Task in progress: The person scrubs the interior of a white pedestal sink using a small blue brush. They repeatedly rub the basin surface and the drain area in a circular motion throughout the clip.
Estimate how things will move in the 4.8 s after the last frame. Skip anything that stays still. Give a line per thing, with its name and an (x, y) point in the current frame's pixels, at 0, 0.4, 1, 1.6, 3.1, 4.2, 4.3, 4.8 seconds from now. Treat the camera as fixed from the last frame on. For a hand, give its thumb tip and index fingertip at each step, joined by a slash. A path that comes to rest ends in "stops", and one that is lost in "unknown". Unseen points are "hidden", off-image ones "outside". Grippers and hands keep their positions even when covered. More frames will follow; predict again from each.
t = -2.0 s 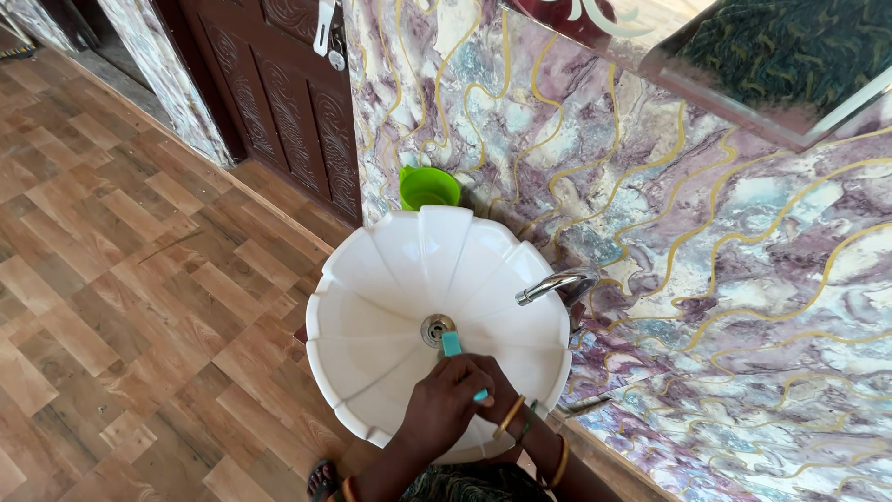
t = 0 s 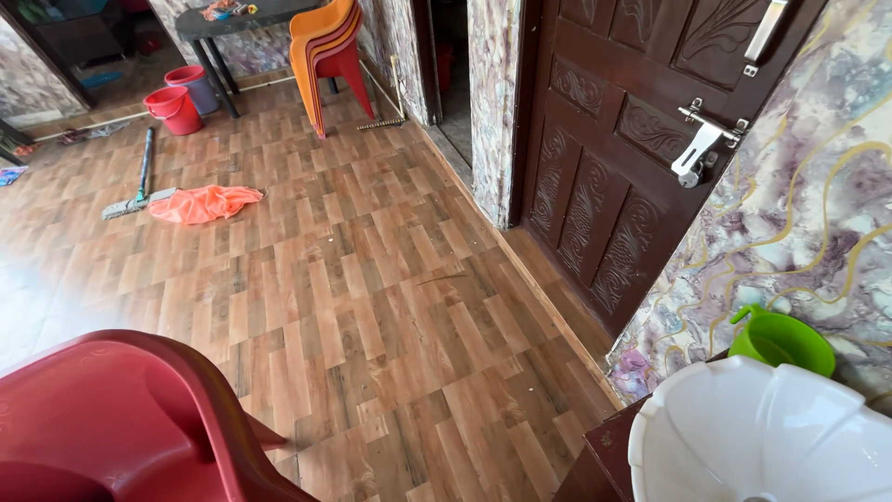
left hand: (556, 430)/(575, 410) (203, 277)/(152, 270) outside outside outside outside outside outside

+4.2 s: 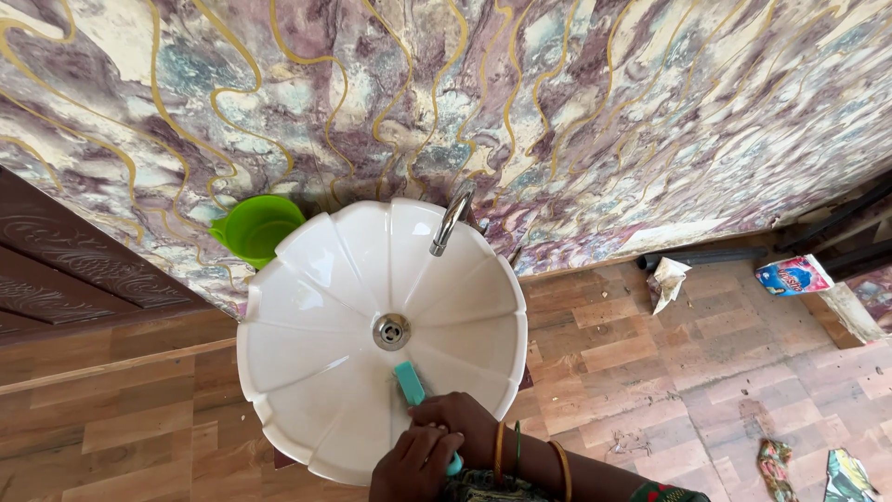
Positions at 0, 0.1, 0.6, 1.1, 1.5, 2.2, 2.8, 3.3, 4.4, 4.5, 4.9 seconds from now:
small turquoise scrub brush: (426, 414) (418, 384) (408, 363) (409, 369) (410, 373) (418, 414) (421, 402) (421, 382) (420, 414) (423, 417) (424, 420)
left hand: (447, 438)/(453, 424) (437, 421)/(442, 403) (443, 413)/(438, 386) (442, 419)/(441, 395) (428, 420)/(437, 397) (437, 444)/(442, 427) (442, 442)/(449, 420) (438, 434)/(448, 410) (424, 446)/(435, 420) (430, 454)/(442, 428) (425, 461)/(441, 432)
right hand: (423, 435)/(414, 418) (412, 411)/(405, 393) (403, 395)/(400, 377) (403, 407)/(399, 384) (400, 401)/(399, 383) (412, 438)/(401, 411) (415, 421)/(403, 396) (409, 410)/(404, 388) (417, 426)/(413, 417) (420, 432)/(417, 423) (424, 438)/(417, 430)

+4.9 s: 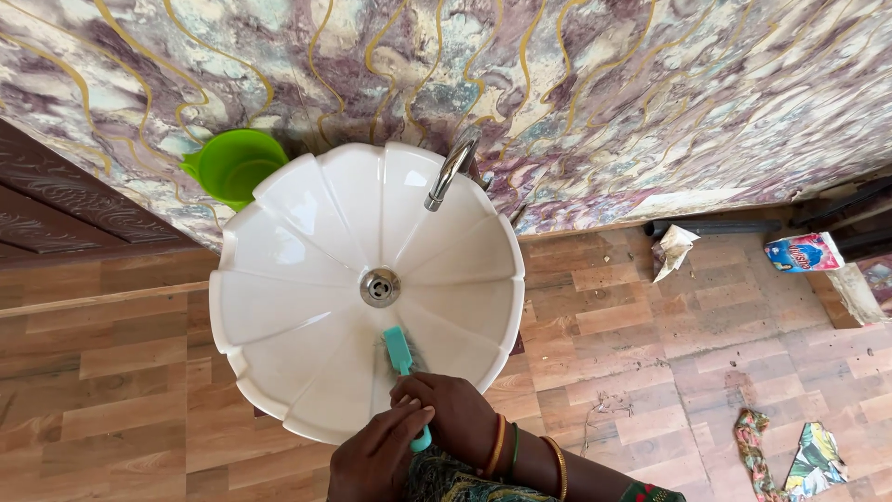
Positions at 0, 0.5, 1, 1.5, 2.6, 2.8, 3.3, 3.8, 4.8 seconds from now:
small turquoise scrub brush: (407, 385) (400, 377) (397, 351) (394, 335) (391, 375) (395, 335) (394, 331) (393, 332) (386, 375)
left hand: (406, 426)/(423, 399) (408, 421)/(425, 397) (404, 407)/(415, 381) (401, 391)/(406, 373) (391, 419)/(403, 402) (397, 396)/(406, 376) (410, 408)/(407, 373) (407, 397)/(407, 368) (396, 425)/(401, 396)
right hand: (406, 402)/(400, 394) (400, 398)/(394, 387) (395, 377)/(388, 365) (393, 365)/(385, 352) (392, 401)/(383, 383) (392, 365)/(384, 351) (393, 364)/(387, 354) (389, 362)/(385, 355) (387, 394)/(383, 386)

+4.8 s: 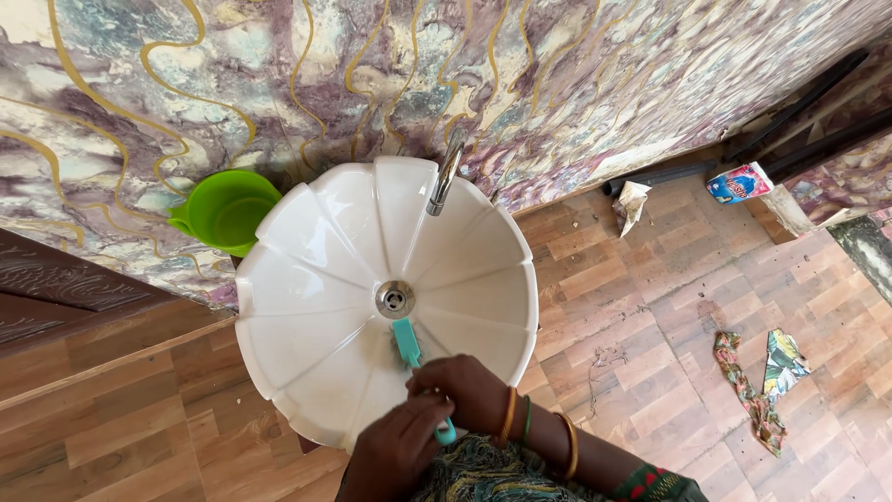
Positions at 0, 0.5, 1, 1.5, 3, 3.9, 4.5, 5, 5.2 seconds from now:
small turquoise scrub brush: (421, 378) (420, 379) (413, 374) (414, 347) (404, 336) (412, 346) (433, 388) (425, 376) (412, 355)
left hand: (441, 423)/(441, 395) (437, 421)/(445, 395) (438, 422)/(440, 398) (430, 402)/(436, 379) (429, 388)/(433, 370) (431, 396)/(436, 376) (442, 430)/(450, 412) (437, 420)/(444, 401) (431, 403)/(437, 382)
right hand: (424, 397)/(418, 390) (422, 394)/(416, 388) (416, 391)/(408, 382) (414, 373)/(408, 364) (415, 374)/(403, 359) (419, 373)/(409, 363) (434, 402)/(425, 393) (425, 397)/(416, 387) (418, 378)/(408, 368)

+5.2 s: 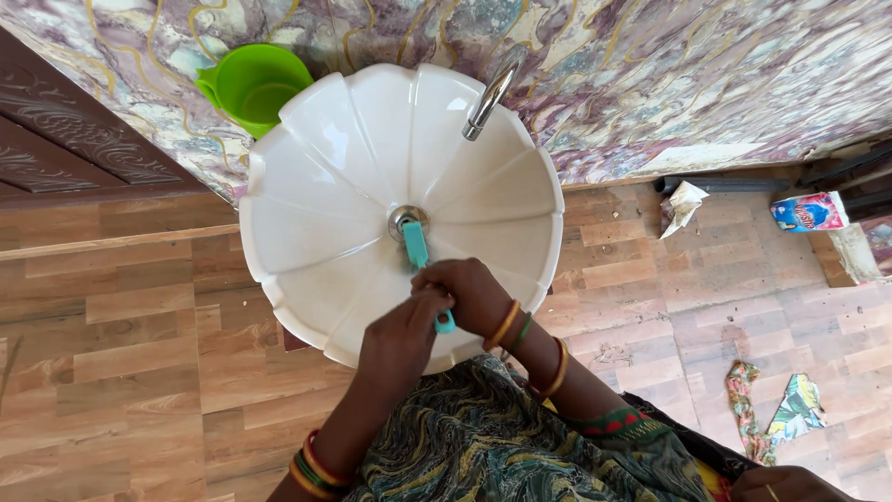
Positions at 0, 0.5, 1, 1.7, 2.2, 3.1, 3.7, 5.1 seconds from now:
small turquoise scrub brush: (426, 276) (434, 311) (435, 287) (436, 309) (438, 324) (440, 326) (434, 268) (437, 265)
left hand: (436, 326)/(446, 306) (439, 350)/(452, 334) (438, 327)/(449, 311) (436, 346)/(447, 331) (447, 363)/(453, 348) (447, 367)/(458, 349) (442, 322)/(450, 302) (474, 327)/(461, 296)
right hand: (427, 301)/(420, 290) (435, 327)/(425, 314) (434, 308)/(426, 295) (433, 323)/(426, 312) (437, 341)/(430, 331) (439, 341)/(433, 334) (433, 295)/(427, 285) (437, 287)/(429, 280)

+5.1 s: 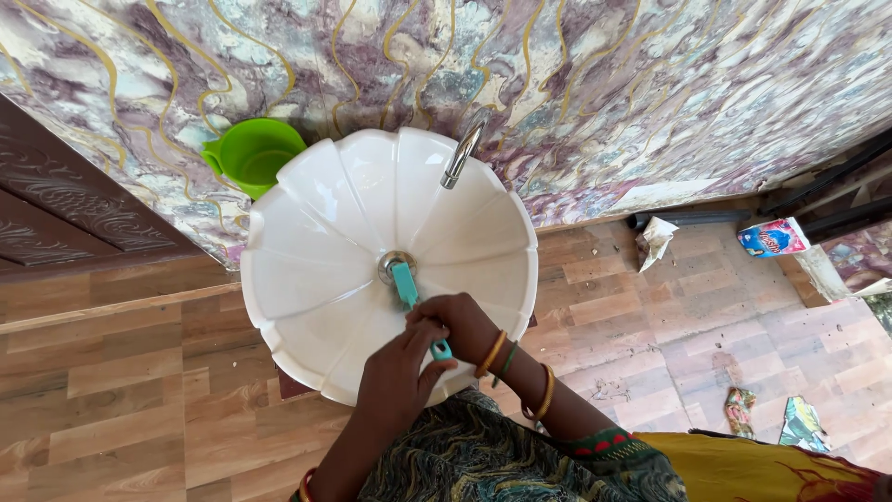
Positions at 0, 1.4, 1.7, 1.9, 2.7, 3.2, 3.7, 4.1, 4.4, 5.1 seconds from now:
small turquoise scrub brush: (420, 310) (419, 314) (415, 298) (422, 318) (410, 298) (402, 319) (406, 338) (396, 313) (391, 295) (405, 348)
left hand: (457, 367)/(444, 338) (453, 369)/(439, 340) (447, 358)/(434, 328) (452, 376)/(439, 345) (445, 357)/(431, 327) (444, 372)/(430, 339) (441, 394)/(429, 356) (432, 375)/(419, 340) (427, 362)/(415, 327) (444, 401)/(430, 365)
right hand: (421, 331)/(413, 324) (424, 334)/(412, 324) (414, 321)/(407, 312) (424, 342)/(414, 329) (413, 324)/(405, 312) (406, 335)/(399, 327) (406, 355)/(404, 351) (400, 335)/(392, 325) (393, 323)/(388, 314) (408, 357)/(400, 350)

